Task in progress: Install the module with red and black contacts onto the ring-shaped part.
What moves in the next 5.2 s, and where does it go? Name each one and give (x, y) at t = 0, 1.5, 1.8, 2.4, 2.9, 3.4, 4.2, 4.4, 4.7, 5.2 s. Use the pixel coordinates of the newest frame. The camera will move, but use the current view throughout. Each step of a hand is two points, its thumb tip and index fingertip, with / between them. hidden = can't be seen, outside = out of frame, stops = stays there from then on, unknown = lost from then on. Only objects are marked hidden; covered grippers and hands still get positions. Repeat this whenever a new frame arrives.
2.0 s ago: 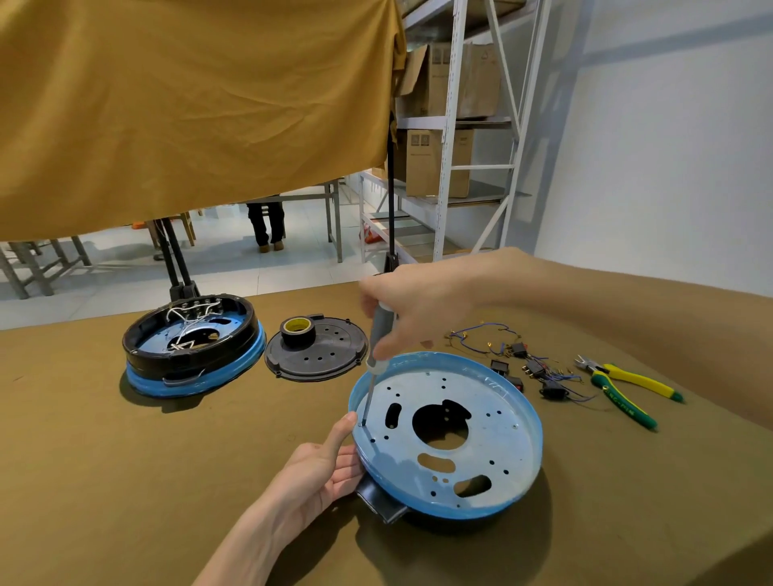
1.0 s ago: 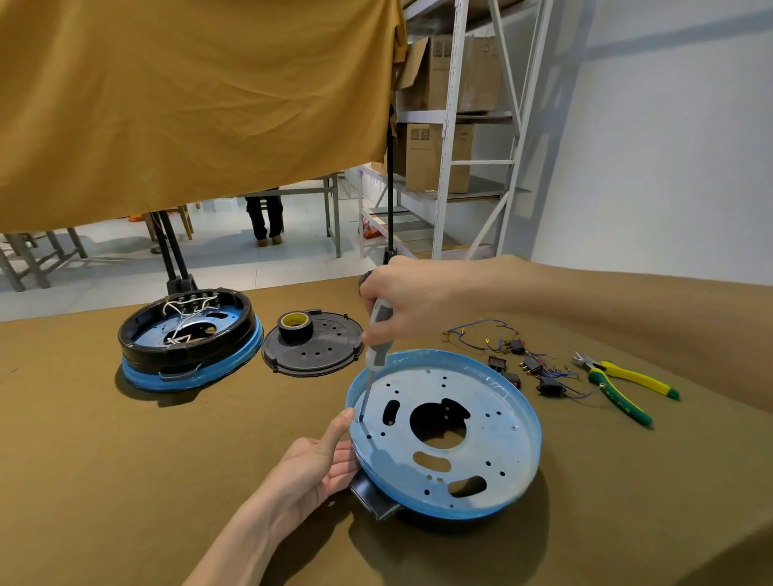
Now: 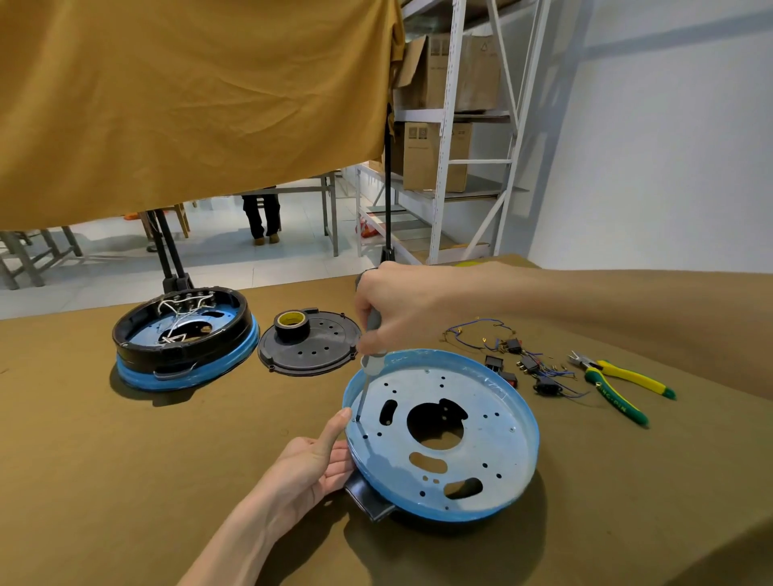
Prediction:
blue and black ring-shaped housing: (440, 435) (390, 372) (389, 380) (381, 421) (414, 428) (415, 419) (414, 405) stops
gray-handled screwdriver: (373, 344) (552, 413) (566, 457) (592, 416) stops
left hand: (354, 413)/(364, 446) (368, 382)/(329, 343) (409, 437)/(380, 355) (355, 415)/(345, 394) (368, 421)/(370, 412) (456, 449)/(428, 437) (435, 389)/(421, 411) stops
right hand: (355, 342)/(381, 336) (519, 399)/(515, 396) (520, 436)/(524, 411) (429, 394)/(433, 379) (469, 369)/(480, 359) (518, 370)/(513, 373) (514, 358)/(517, 357) (516, 368)/(525, 367) (503, 373)/(502, 371) (509, 368)/(506, 359)

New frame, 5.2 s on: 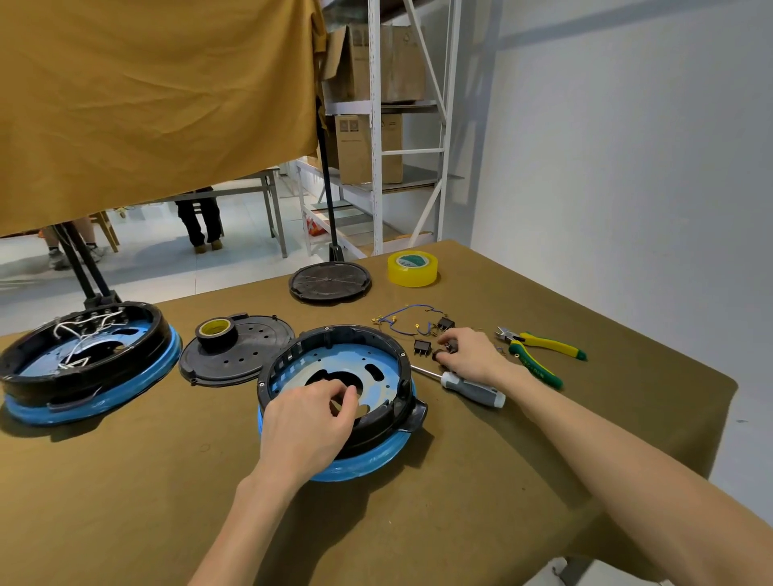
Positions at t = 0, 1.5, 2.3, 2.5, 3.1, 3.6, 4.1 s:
black power socket: hidden hidden hidden (409, 370) (391, 396) (384, 385) (381, 407)
left hand: (352, 382)/(348, 401) (350, 382)/(348, 403) (350, 375)/(346, 407) (366, 385)/(348, 424) (396, 407)/(391, 368) (370, 376)/(392, 380) (379, 403)/(377, 385)
right hand: (438, 351)/(436, 343) (448, 339)/(463, 341) (430, 345)/(416, 351) (392, 369)/(400, 358) (396, 389)/(385, 380) (394, 381)/(387, 370) (398, 406)/(382, 385)

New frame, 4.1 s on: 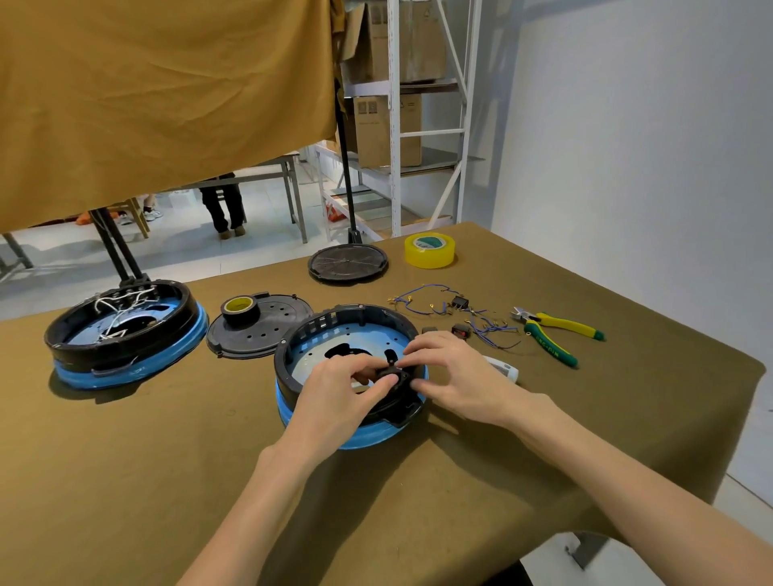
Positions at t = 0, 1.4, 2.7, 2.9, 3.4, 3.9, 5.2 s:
black power socket: (394, 376) (383, 380) (379, 383) (377, 384) (369, 388) (365, 389) (363, 354)
left hand: (392, 374)/(391, 357) (376, 391)/(369, 369) (363, 408)/(377, 375) (363, 398)/(366, 375) (350, 411)/(349, 380) (352, 412)/(353, 386) (344, 407)/(352, 384)
right hand: (411, 378)/(396, 358) (397, 388)/(393, 363) (389, 384)/(392, 368) (393, 382)/(393, 367) (377, 387)/(364, 374) (378, 388)/(363, 377) (372, 345)/(363, 344)

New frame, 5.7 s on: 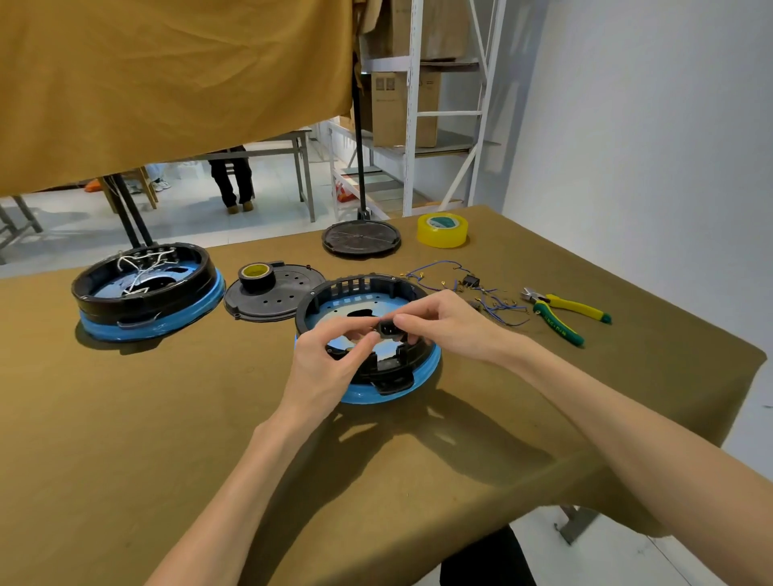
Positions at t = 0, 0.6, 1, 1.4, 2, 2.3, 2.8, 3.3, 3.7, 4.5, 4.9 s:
black power socket: (388, 327) (389, 330) (388, 327) (380, 331) (382, 336) (390, 345) (392, 340) (394, 342) (395, 345) (380, 352) (385, 350)
left hand: (373, 338)/(378, 315) (388, 342)/(394, 318) (377, 335)/(384, 310) (392, 343)/(382, 313) (371, 331)/(378, 320) (376, 349)/(391, 325) (377, 345)/(389, 322) (376, 340)/(390, 324) (379, 345)/(391, 332) (367, 374)/(365, 343) (373, 375)/(367, 339)
right hand: (398, 316)/(381, 318) (393, 338)/(373, 318) (404, 321)/(384, 311) (392, 330)/(382, 316) (387, 343)/(373, 323) (398, 350)/(393, 335) (407, 334)/(398, 336) (407, 340)/(397, 336) (409, 341)/(393, 331) (399, 355)/(389, 342) (407, 289)/(401, 301)

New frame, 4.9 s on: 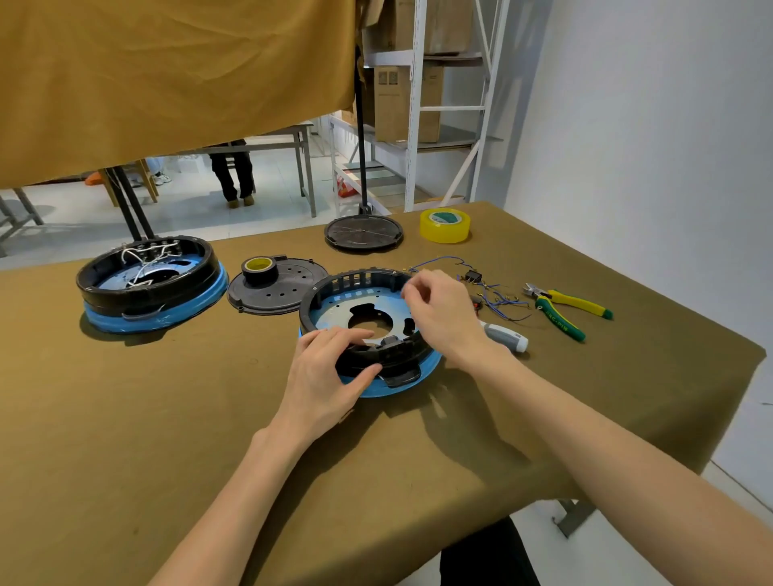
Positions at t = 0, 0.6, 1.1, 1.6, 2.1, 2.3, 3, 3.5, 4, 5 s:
blue and black ring-shaped housing: (370, 331) (367, 331) (368, 330) (371, 329) (375, 329) (372, 331) (370, 331) (376, 336) (382, 344) (392, 363)
gray-handled screwdriver: (498, 335) (498, 335) (498, 335) (489, 326) (454, 295) (423, 283) (415, 289) (495, 343) stops
red and black rocker switch: (470, 308) (470, 308) (470, 308) (470, 308) (470, 308) (470, 308) (470, 308) (470, 308) (459, 301) (438, 286)
left hand: (376, 368)/(371, 332) (376, 368)/(364, 340) (376, 363)/(370, 343) (380, 361)/(386, 337) (392, 353)/(390, 336) (392, 354)/(383, 330) (393, 352)/(384, 330) (405, 354)/(397, 336) (332, 332)/(317, 305) (319, 319)/(327, 320)
right hand: (411, 283)/(404, 294) (392, 306)/(396, 293) (392, 287)/(380, 295) (463, 300)/(470, 292) (415, 267)/(426, 284) (388, 258)/(405, 286) (384, 263)/(400, 292) (477, 340)/(489, 319) (434, 316)/(428, 301) (434, 298)/(432, 281)

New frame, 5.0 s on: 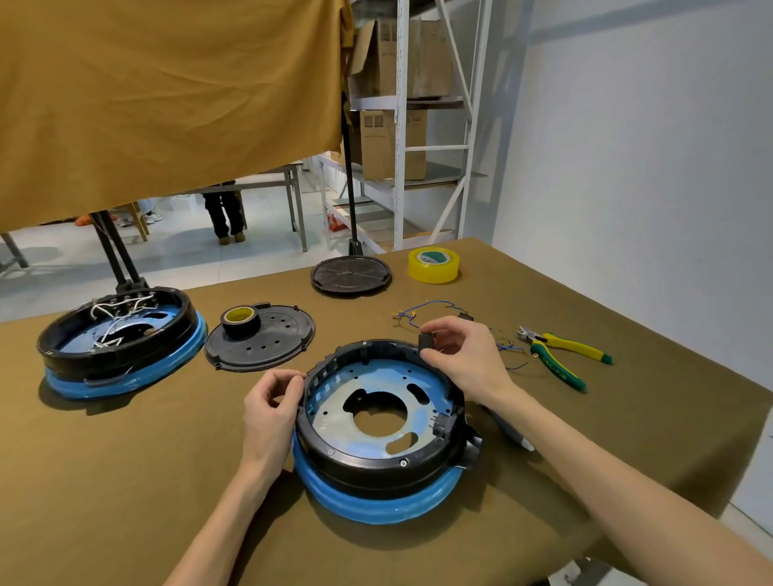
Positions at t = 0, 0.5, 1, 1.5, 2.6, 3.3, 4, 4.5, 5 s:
blue and black ring-shaped housing: (380, 426) (382, 424) (382, 426) (384, 428) (382, 435) (382, 443) (373, 395) (377, 391) (377, 389)
red and black rocker switch: (426, 342) (396, 362) (367, 360) (378, 340) (311, 352) (304, 379) (301, 405) (320, 414) (323, 414)
left hand: (299, 380)/(308, 381) (305, 377)/(311, 363) (304, 376)/(312, 364) (306, 378)/(321, 359) (300, 357)/(304, 346) (294, 378)/(299, 365) (308, 416)/(301, 400) (330, 422)/(319, 409) (321, 424)/(318, 403)
right hand: (423, 353)/(420, 333) (393, 372)/(387, 357) (362, 368)/(358, 358) (376, 344)/(379, 334) (381, 341)/(381, 323) (293, 430)/(333, 384) (388, 426)/(319, 404) (335, 421)/(335, 390) (336, 416)/(325, 392)

